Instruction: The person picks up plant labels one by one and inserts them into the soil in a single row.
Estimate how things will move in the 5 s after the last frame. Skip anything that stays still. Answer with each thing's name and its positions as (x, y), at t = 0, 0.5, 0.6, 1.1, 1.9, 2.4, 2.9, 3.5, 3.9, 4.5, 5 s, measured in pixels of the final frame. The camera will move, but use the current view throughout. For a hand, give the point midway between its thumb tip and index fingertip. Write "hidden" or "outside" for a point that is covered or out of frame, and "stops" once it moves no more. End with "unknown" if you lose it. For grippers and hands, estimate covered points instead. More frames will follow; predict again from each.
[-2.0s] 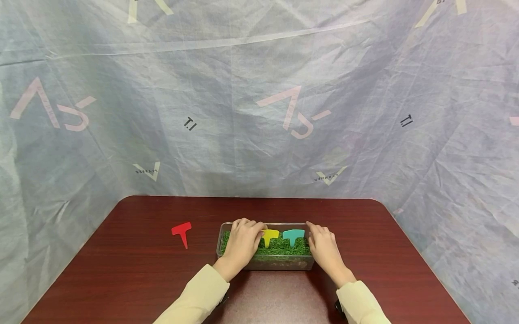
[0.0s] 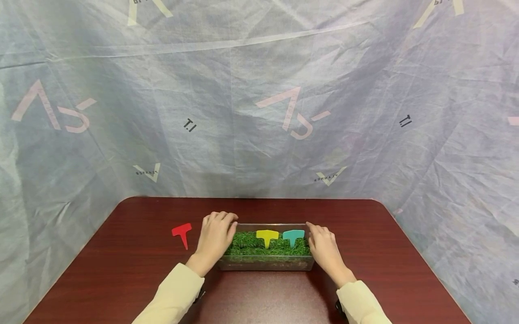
left hand: (238, 222) (211, 220) (207, 221) (192, 224) (182, 232) (182, 234) (182, 234) stops

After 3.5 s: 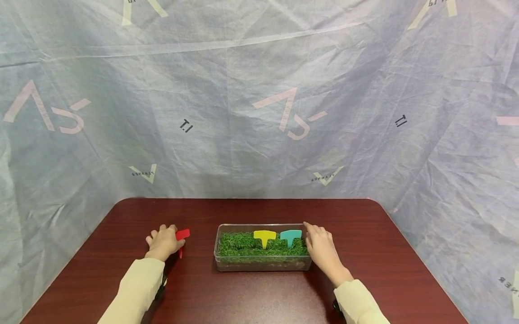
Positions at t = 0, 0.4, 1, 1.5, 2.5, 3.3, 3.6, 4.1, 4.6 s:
red T-shaped plant label: (182, 238) (182, 240) (182, 242) (182, 242) (180, 240) (184, 234) (189, 227) (198, 217) (206, 209)
left hand: (180, 238) (180, 239) (181, 239) (180, 239) (182, 236) (185, 225) (189, 220) (197, 212) (205, 205)

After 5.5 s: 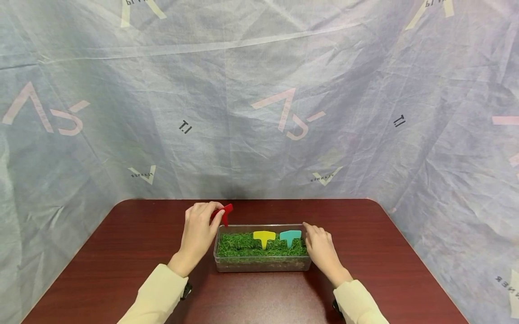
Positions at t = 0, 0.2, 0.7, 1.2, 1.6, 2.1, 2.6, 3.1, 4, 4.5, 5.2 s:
red T-shaped plant label: (225, 212) (229, 218) (235, 227) (238, 234) (238, 237) stops
left hand: (224, 211) (229, 215) (235, 226) (239, 231) (239, 235) stops

